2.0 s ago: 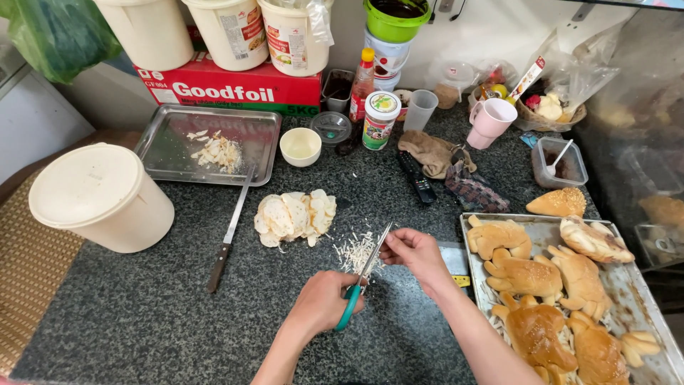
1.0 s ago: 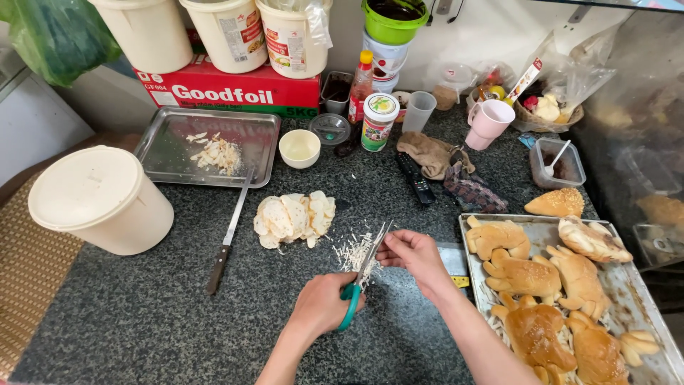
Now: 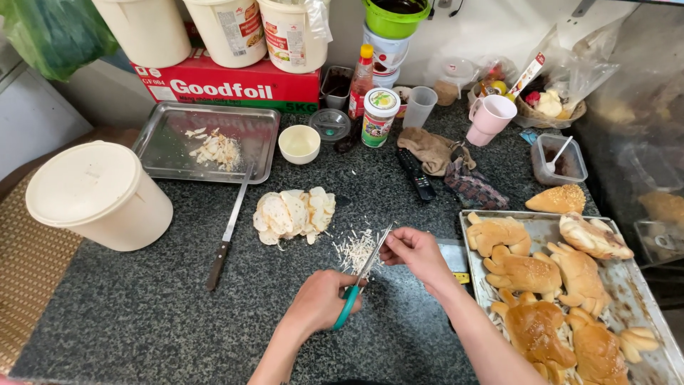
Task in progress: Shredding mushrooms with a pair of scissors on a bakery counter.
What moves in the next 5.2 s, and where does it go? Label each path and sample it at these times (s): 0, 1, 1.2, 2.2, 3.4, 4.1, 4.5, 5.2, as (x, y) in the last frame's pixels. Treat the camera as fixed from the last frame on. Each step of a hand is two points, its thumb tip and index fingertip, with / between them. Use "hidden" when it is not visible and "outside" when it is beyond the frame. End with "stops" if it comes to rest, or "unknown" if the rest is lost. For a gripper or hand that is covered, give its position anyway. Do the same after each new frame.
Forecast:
teal-handled scissors: (358, 279) (341, 267) (343, 264) (325, 300) (292, 289) (363, 254) (365, 253) (359, 255)
stack of white mushroom slices: hidden hidden hidden (383, 211) (407, 226) (411, 222) (398, 222) (408, 224)
left hand: (356, 304)/(361, 289) (319, 277)/(319, 257) (323, 277)/(327, 248) (339, 316)/(334, 299) (303, 307)/(296, 292) (374, 271)/(369, 258) (375, 272)/(365, 258) (364, 277)/(352, 256)
right hand: (389, 240)/(382, 244) (366, 257)/(365, 226) (361, 262)/(358, 237) (378, 226)/(384, 216) (412, 228)/(411, 228) (416, 232)/(419, 228) (407, 235)/(400, 220) (407, 226)/(407, 227)

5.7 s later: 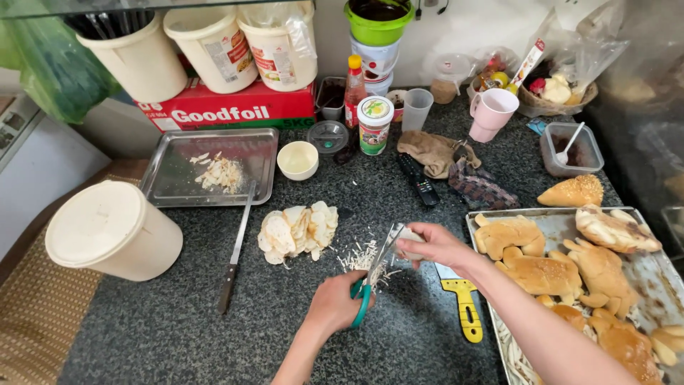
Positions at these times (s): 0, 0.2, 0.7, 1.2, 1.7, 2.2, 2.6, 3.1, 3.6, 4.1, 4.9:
teal-handled scissors: (369, 275) (368, 275) (364, 279) (360, 287) (361, 295) (362, 296) (358, 294) (360, 292) (360, 290) (359, 289) (356, 287)
stack of white mushroom slices: (407, 242) (404, 246) (397, 250) (395, 255) (395, 260) (394, 264) (394, 260) (393, 258) stops
left hand: (370, 300)/(366, 281) (369, 300)/(365, 278) (363, 303)/(363, 290) (360, 310)/(360, 295) (363, 317)/(361, 302) (363, 322)/(363, 305) (360, 316)/(360, 299) (363, 314)/(358, 301) (364, 313)/(361, 298) (363, 310)/(359, 295) (360, 308)/(356, 292)
right hand: (398, 246)/(401, 249) (396, 245)/(397, 253) (388, 250)/(391, 258) (384, 255)/(384, 263) (388, 261)/(385, 265) (385, 267)/(385, 272) (384, 259)/(383, 265) (385, 259)/(386, 265) (383, 259)/(385, 262) (386, 254)/(387, 258) (389, 255)/(388, 260)

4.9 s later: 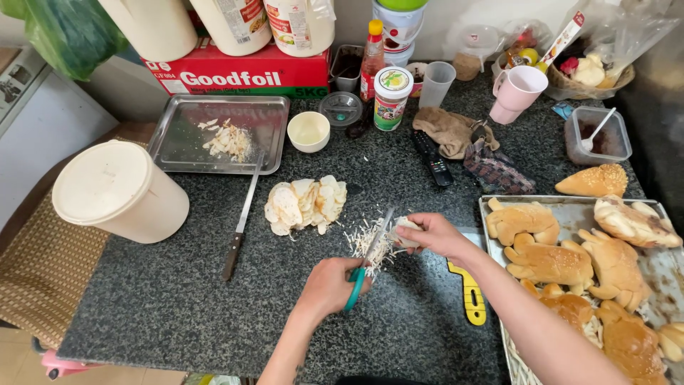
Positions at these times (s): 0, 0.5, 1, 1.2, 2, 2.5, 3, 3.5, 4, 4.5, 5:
left hand: (368, 283)/(365, 268) (372, 288)/(365, 277) (371, 291)/(370, 275) (368, 284)/(359, 269) (369, 291)/(368, 277) (370, 284)/(360, 269) (370, 290)/(366, 277) (367, 284)/(364, 268) (369, 289)/(367, 281) (368, 289)/(368, 274) (369, 288)/(363, 281)

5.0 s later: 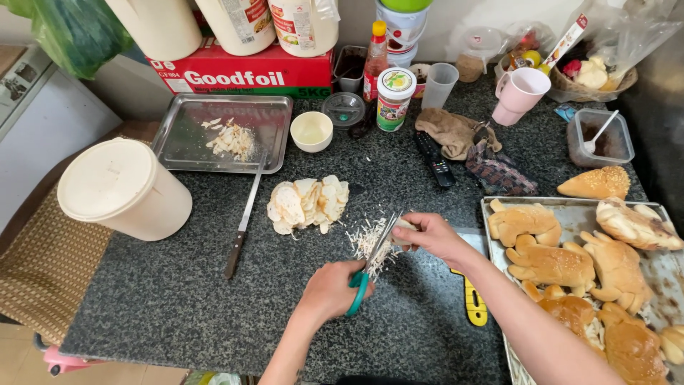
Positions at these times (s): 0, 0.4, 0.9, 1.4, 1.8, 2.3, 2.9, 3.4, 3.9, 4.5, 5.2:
left hand: (371, 288)/(365, 281) (369, 290)/(368, 276) (367, 283)/(361, 266) (370, 287)/(365, 280) (367, 289)/(368, 275) (368, 283)/(360, 267) (369, 290)/(366, 275) (369, 287)/(368, 273) (372, 285)/(364, 275) (369, 288)/(364, 280) (366, 284)/(365, 266)

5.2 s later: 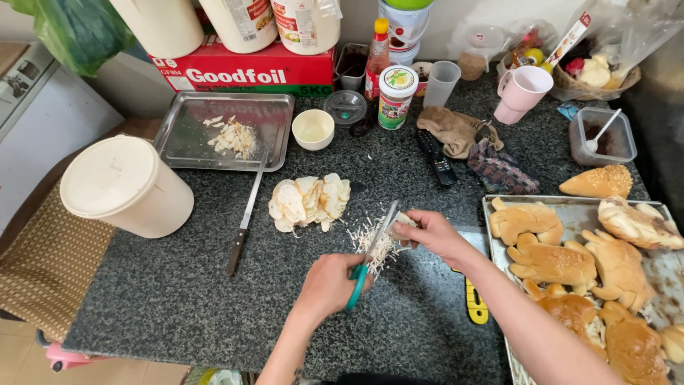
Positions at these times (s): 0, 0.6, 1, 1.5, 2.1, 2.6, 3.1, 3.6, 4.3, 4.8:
left hand: (368, 282)/(367, 264) (369, 286)/(364, 278) (367, 288)/(368, 272) (367, 280)/(359, 271) (368, 287)/(365, 271) (369, 281)/(364, 263) (369, 285)/(362, 272) (366, 289)/(367, 273) (365, 283)/(360, 269) (367, 288)/(364, 276)

